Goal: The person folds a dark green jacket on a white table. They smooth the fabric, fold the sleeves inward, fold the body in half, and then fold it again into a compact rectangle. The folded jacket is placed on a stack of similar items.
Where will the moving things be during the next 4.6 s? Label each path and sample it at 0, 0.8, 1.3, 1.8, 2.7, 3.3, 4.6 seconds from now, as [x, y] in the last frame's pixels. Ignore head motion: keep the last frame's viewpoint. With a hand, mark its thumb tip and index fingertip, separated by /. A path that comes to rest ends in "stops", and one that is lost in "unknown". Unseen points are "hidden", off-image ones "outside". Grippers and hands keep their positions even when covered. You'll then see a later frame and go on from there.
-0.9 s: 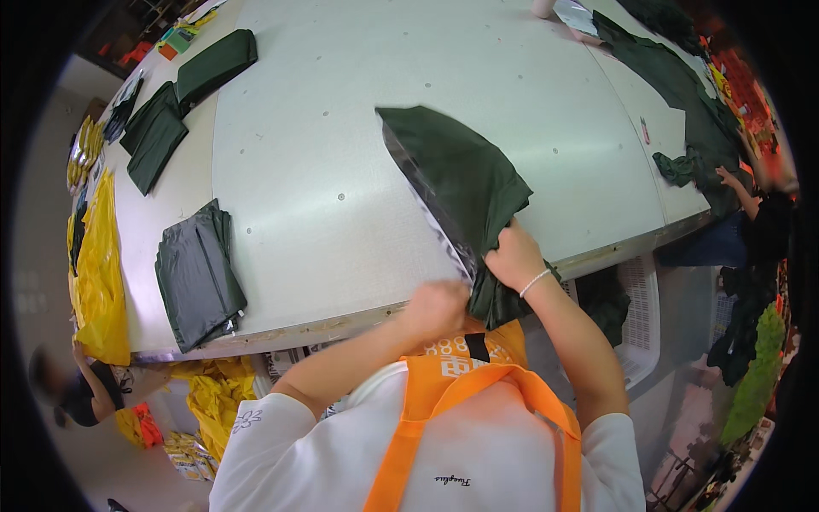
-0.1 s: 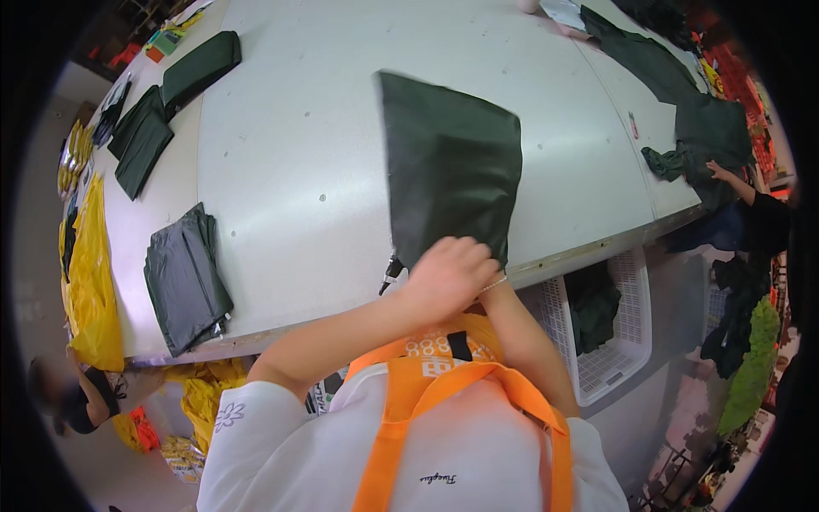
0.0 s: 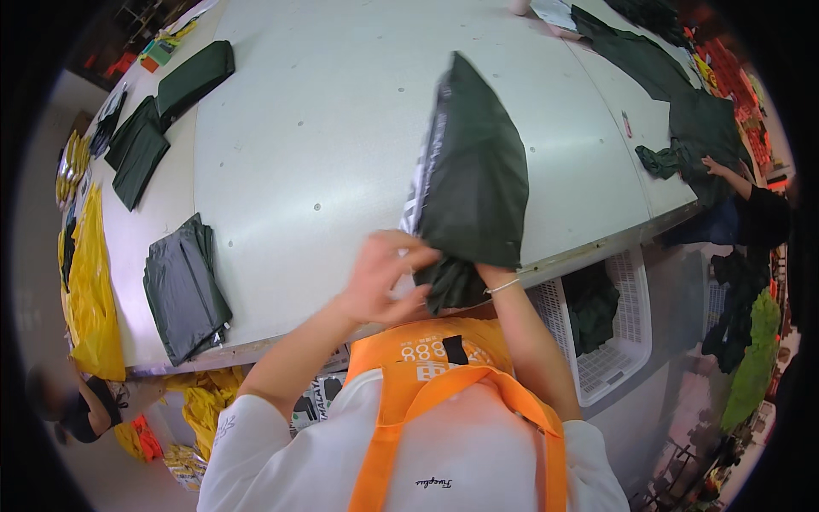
dark green zippered pouch: [471, 173] [416, 170] [423, 164] [436, 164] [446, 171] [446, 171] [458, 200]
folded dark green jacket: [454, 282] [398, 234] [421, 217] [471, 209] [489, 205] hidden hidden
left hand: [429, 283]/[435, 250] [406, 257]/[403, 242] [407, 254]/[410, 239] [444, 228]/[479, 166] [443, 232]/[491, 203] [462, 220]/[495, 200] [516, 250]/[516, 241]
right hand: [455, 227]/[469, 203] [404, 205]/[437, 186] [433, 305]/[432, 287] [455, 246]/[443, 250] [471, 251]/[463, 254] [504, 240]/[513, 234] [507, 282]/[508, 279]

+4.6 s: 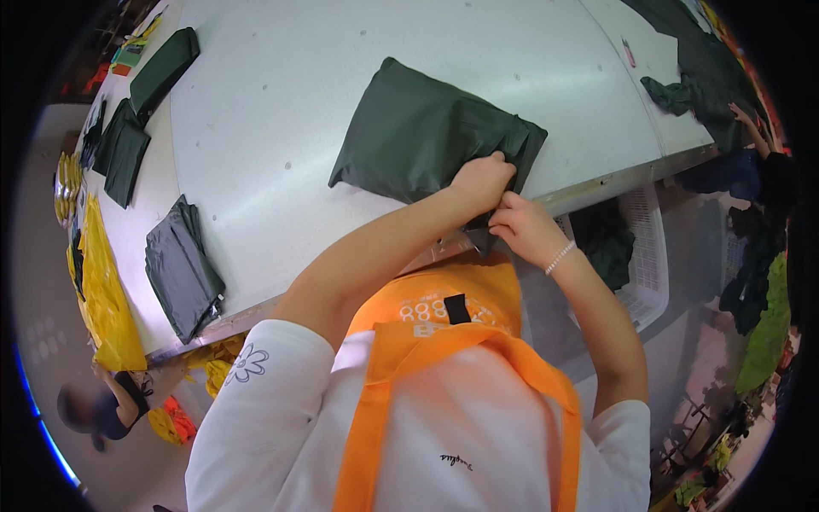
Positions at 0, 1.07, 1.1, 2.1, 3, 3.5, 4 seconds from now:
dark green zippered pouch: [433, 138] [371, 211] [370, 209] [389, 213] [385, 206] stops
left hand: [505, 190]/[505, 180] [406, 178]/[405, 138] [407, 179]/[403, 141] [396, 136]/[393, 136] [402, 124]/[401, 129] [425, 138]/[399, 140] [423, 135]/[399, 140]
right hand: [493, 227]/[495, 223] [433, 178]/[437, 180] [431, 174]/[435, 176] [407, 124]/[411, 125] [426, 161]/[431, 158] [441, 179]/[441, 155] [432, 159]/[433, 160]

